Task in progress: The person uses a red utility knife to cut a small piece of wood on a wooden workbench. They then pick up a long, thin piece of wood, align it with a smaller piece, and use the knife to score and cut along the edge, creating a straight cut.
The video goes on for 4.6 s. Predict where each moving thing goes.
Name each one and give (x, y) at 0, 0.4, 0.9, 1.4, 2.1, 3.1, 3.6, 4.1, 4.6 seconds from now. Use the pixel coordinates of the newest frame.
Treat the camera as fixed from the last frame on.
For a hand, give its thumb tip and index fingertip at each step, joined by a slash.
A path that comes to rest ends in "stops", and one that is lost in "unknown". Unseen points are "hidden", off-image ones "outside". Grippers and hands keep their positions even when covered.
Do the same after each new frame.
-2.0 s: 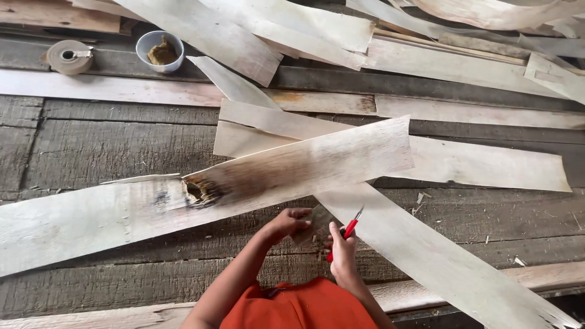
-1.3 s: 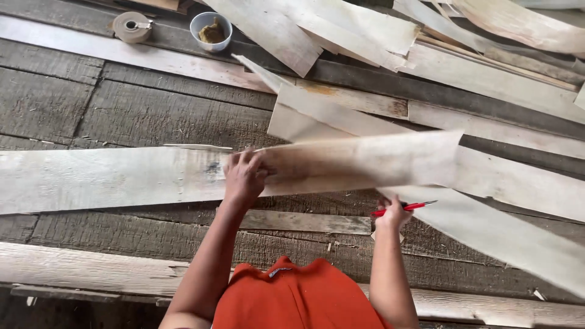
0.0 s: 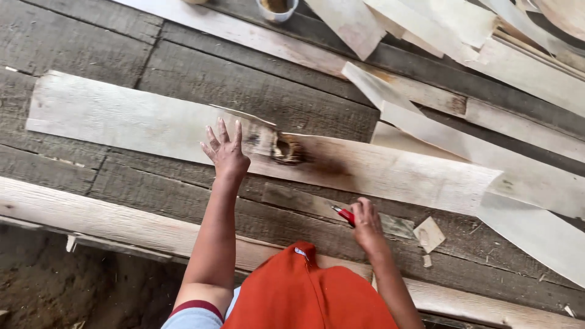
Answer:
red utility knife: (346, 215) (346, 210) (321, 184) (306, 163) (266, 144) (236, 128) (231, 129) (246, 133) (247, 132)
long veneer strip with dark knot hole: (265, 149) (256, 143) (264, 148) (243, 139) (237, 109) (253, 101) stops
narrow dark wooden slat: (338, 210) (338, 211) (300, 175) (282, 138) (238, 120) (214, 120) (212, 114) (225, 112) (228, 110)
left hand: (237, 159)/(238, 125) (226, 142)/(224, 110) (224, 138)/(227, 106) (205, 103)/(207, 100) (199, 110)/(198, 80) (210, 106)/(213, 84) (221, 112)/(223, 88) (214, 91)/(215, 71) (196, 87)/(193, 67)
right hand: (359, 228)/(352, 209) (350, 224)/(351, 205) (311, 194)/(318, 184) (282, 161)/(293, 153) (246, 139)/(261, 135) (221, 132)/(231, 123) (213, 138)/(225, 122) (227, 138)/(240, 124) (230, 137)/(243, 123)

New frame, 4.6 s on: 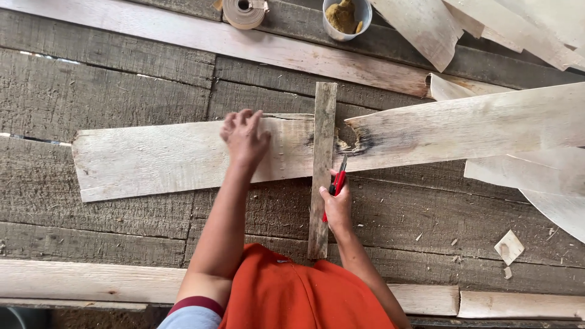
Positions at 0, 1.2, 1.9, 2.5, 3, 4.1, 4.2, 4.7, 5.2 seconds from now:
red utility knife: (337, 185) (301, 183) (304, 183) (314, 182) (327, 176) (319, 153) (313, 142) (301, 135) hidden
long veneer strip with dark knot hole: (338, 146) (354, 147) (357, 141) stops
narrow dark wooden slat: (322, 170) (289, 175) stops
left hand: (266, 134)/(261, 114) (282, 159)/(279, 131) (290, 166)/(286, 135) (291, 166)/(286, 134) (291, 164)/(285, 132) (291, 161)/(290, 129) (292, 169)/(293, 131) stops
right hand: (319, 191)/(330, 174) (290, 194)/(299, 174) (293, 194)/(303, 175) (301, 195)/(307, 178) (312, 177)/(317, 172) (313, 151)/(319, 148) (305, 148)/(315, 128) (294, 140)/(301, 116) (294, 149)/(299, 125)

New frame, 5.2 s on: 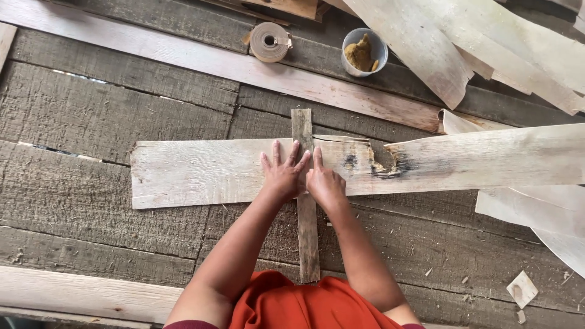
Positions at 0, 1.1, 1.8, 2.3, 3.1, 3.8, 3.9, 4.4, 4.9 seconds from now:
red utility knife: hidden hidden (321, 165) (317, 166) (327, 216) (330, 207) (330, 205) (316, 160) (324, 198)
right hand: (310, 173)/(315, 150) (316, 226)/(325, 201) (319, 168)/(326, 144) (310, 164)/(313, 139) (318, 202)/(320, 177) (320, 237)/(320, 211) (324, 212)/(328, 183) (312, 160)/(315, 136) (315, 184)/(316, 160)

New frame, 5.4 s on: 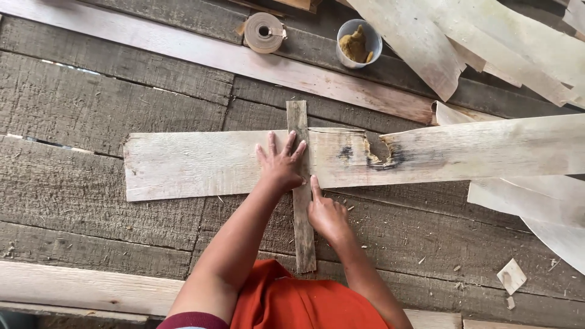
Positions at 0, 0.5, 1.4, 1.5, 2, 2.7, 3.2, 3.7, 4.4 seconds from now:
red utility knife: hidden hidden (313, 154) (312, 155) (324, 177) (340, 208) (363, 211) (303, 216) (310, 223)
long veneer strip with dark knot hole: (366, 158) (366, 158) (366, 158) (366, 158) (366, 158) (366, 158) (471, 151) (457, 155) (457, 155)
short pale rectangular veneer piece: hidden hidden hidden hidden hidden hidden (209, 165) (209, 165) (177, 146)
left hand: (303, 184)/(303, 145) (303, 185)/(303, 145) (302, 183)/(304, 145) (302, 183)/(304, 146) (302, 185)/(303, 146) (305, 186)/(304, 144) (296, 187)/(300, 164) (258, 193)/(253, 188) (215, 180)/(201, 173)
right hand: (312, 206)/(313, 179) (312, 226)/(311, 198) (306, 152)/(308, 129) (306, 156)/(308, 133) (308, 184)/(311, 159) (326, 210)/(337, 208) (352, 209)/(377, 203) (292, 229)/(312, 203) (294, 234)/(317, 211)

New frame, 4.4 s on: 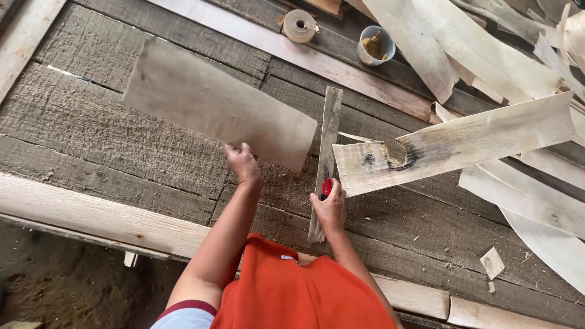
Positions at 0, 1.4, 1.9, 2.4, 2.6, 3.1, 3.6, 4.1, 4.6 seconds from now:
red utility knife: (326, 189) (327, 172) (331, 168) (314, 140) (318, 144) (317, 156) (329, 165) (306, 164) (296, 162)
narrow dark wooden slat: (325, 164) (327, 147) (332, 148) (331, 148) (331, 148) (331, 148) (332, 146) (305, 144) (297, 143)
short pale rectangular veneer piece: (221, 104) (226, 141) (226, 139) (224, 135) (226, 120) (226, 112) (227, 114) (232, 111) (234, 110)
left hand: (244, 144)/(232, 138) (277, 162)/(271, 116) (265, 160)/(286, 131) (257, 160)/(281, 131) (257, 155)/(284, 131) (280, 153)/(288, 132) (283, 155)/(290, 129) (295, 144)/(297, 119) (295, 137)/(297, 117)
right hand: (312, 197)/(332, 180) (313, 179)/(333, 165) (317, 176)/(338, 162) (305, 144)/(311, 142) (305, 144)/(311, 140) (304, 166)/(314, 163) (312, 172)/(334, 162) (294, 175)/(311, 154) (286, 171)/(305, 149)

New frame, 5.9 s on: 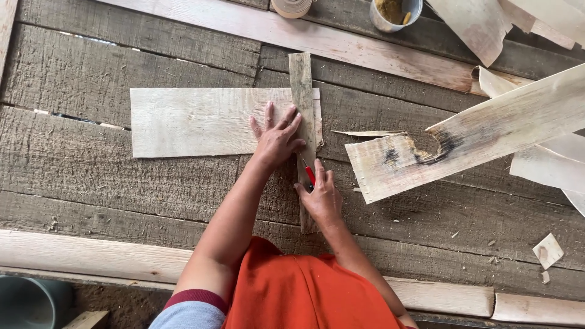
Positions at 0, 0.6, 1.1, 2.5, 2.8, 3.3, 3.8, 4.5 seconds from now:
red utility knife: (310, 175) (323, 171) (318, 171) hidden hidden hidden hidden (315, 109)
right hand: (295, 187)/(317, 159) (309, 179)/(321, 170) (305, 182)/(317, 171) (309, 112)/(313, 88) (309, 120)/(314, 96) (315, 157)/(320, 127) (316, 188)/(319, 160) (311, 112)/(316, 87)

